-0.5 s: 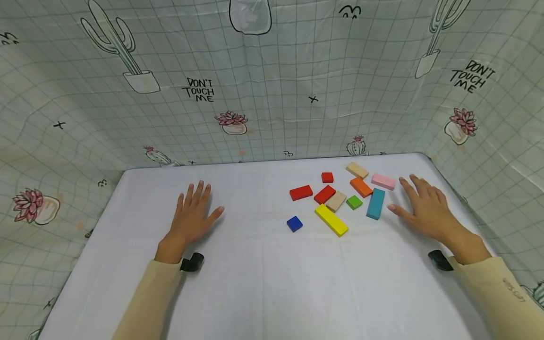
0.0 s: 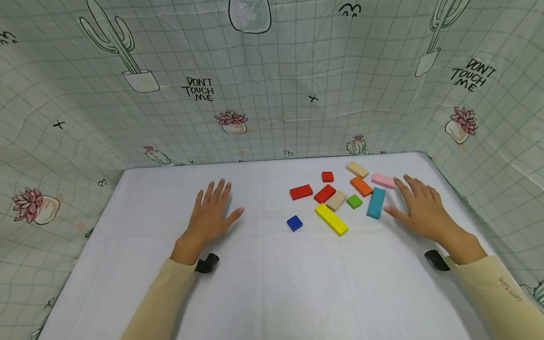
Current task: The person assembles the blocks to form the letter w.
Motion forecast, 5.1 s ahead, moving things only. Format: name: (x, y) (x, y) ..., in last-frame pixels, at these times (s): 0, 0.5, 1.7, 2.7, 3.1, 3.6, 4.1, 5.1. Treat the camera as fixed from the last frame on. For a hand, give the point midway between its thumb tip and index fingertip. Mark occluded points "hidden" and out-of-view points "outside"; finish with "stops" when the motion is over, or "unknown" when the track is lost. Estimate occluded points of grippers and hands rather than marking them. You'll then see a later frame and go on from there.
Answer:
long yellow block: (332, 219) (332, 219) (332, 219) (332, 219) (332, 219) (332, 219) (333, 218) (304, 211)
left hand: (239, 196) (266, 199) (311, 211) (335, 221) (336, 221) (335, 221) (335, 220) (307, 214)
right hand: (388, 193) (379, 196) (356, 194) (346, 195) (344, 193) (340, 192) (333, 191) (331, 190)

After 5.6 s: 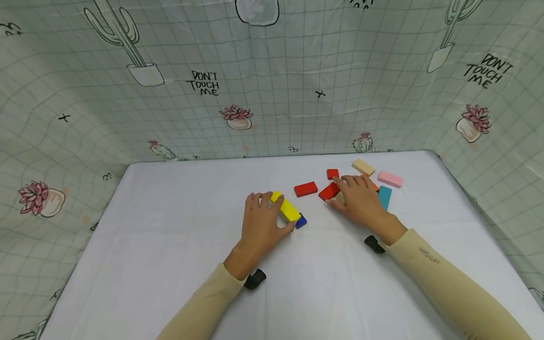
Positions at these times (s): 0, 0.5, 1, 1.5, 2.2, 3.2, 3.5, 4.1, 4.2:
long yellow block: (286, 207) (265, 210) (251, 214) (238, 214) (236, 217) stops
red rectangular block: (329, 192) (329, 192) (329, 192) (329, 192) (329, 192) (320, 183) (307, 183) (279, 186) (274, 187)
left hand: (289, 209) (269, 212) (255, 215) (243, 216) (240, 220) stops
right hand: (334, 190) (330, 192) (331, 192) (330, 192) (330, 192) (321, 182) (306, 184) (281, 186) (276, 186)

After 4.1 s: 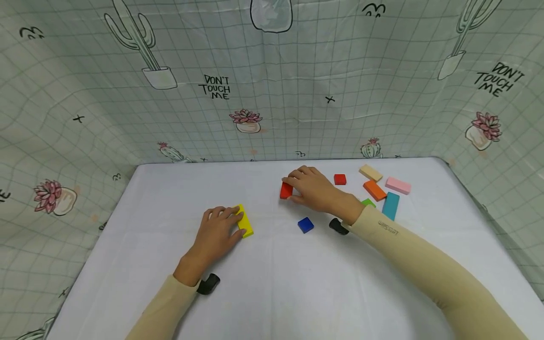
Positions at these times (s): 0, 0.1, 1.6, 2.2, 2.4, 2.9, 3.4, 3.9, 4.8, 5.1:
red rectangular block: (286, 190) (282, 190) (241, 193) (238, 197) stops
left hand: (246, 222) (246, 222) (247, 223) (247, 223) (247, 223) (247, 223) (247, 223) (247, 223) (240, 213) (239, 213)
right hand: (288, 189) (283, 190) (243, 193) (239, 198) (241, 197) (241, 197) (240, 198) (241, 197) (284, 205) (294, 213)

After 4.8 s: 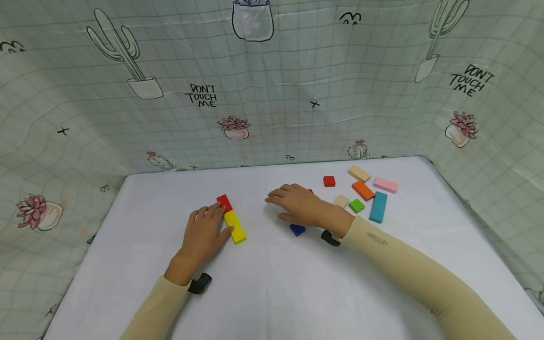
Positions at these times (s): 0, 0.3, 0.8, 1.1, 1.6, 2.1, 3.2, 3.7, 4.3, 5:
blue square block: (297, 230) (297, 230) (297, 230) (297, 229) (298, 229) (291, 230) (257, 239) (253, 242) stops
right hand: (274, 209) (284, 215) (295, 226) (298, 229) (300, 227) (294, 229) (261, 238) (257, 239) stops

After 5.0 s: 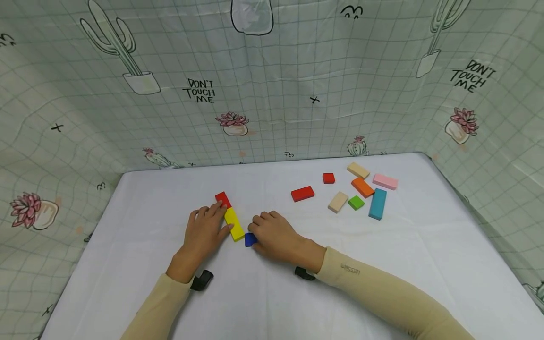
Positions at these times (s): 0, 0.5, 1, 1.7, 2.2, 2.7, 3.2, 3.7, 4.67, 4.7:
red rectangular block: (303, 194) (303, 194) (303, 194) (303, 194) (299, 194) (298, 195) (291, 196) (278, 206) (264, 221) (264, 221)
right hand: (256, 236) (276, 220) (293, 204) (302, 194) (302, 193) (301, 194) (295, 194) (280, 205) (266, 218) (266, 219)

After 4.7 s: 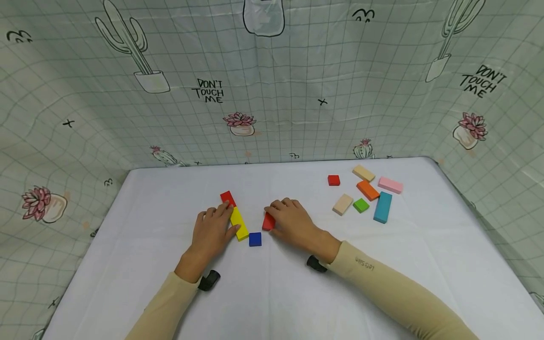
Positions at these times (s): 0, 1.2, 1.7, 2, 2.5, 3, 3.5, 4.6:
right hand: (271, 219) (268, 225) (268, 224) (274, 221) (297, 212) (324, 203) (341, 200) (340, 203)

